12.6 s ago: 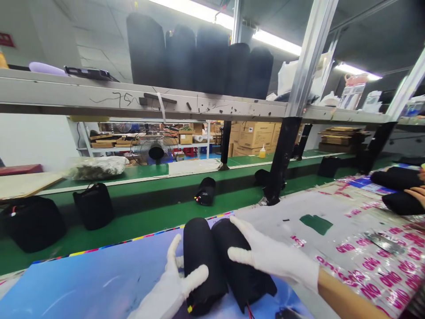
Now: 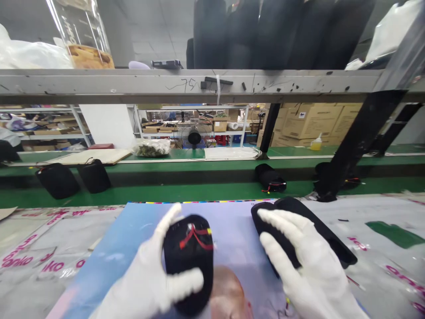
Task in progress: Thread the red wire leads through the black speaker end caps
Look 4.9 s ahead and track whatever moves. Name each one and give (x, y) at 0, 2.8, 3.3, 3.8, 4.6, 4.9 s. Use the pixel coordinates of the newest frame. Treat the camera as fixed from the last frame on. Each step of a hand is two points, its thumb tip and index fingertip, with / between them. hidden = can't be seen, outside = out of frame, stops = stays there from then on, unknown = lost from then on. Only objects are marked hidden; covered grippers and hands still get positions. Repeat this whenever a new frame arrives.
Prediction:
black fabric-covered speaker with wire leads: (276, 236) (222, 295) (224, 298) (225, 298) (217, 295) (221, 284)
black fabric-covered speaker with wire leads: (189, 264) (165, 177) stops
right hand: (266, 236)/(260, 216) (241, 284)/(223, 247) (238, 297)/(223, 251) (244, 289)/(220, 252) (249, 279)/(240, 248) (232, 302)/(240, 240)

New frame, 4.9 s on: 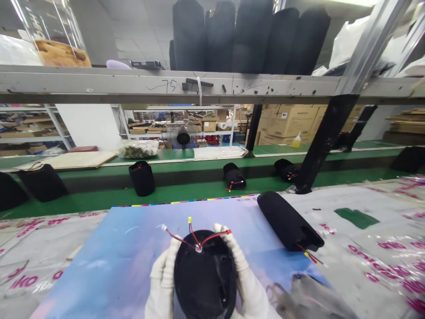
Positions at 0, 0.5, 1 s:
black fabric-covered speaker with wire leads: (205, 276) (206, 268) (207, 259)
right hand: (215, 292)/(223, 233) (244, 285)/(244, 264) (213, 293)/(223, 286)

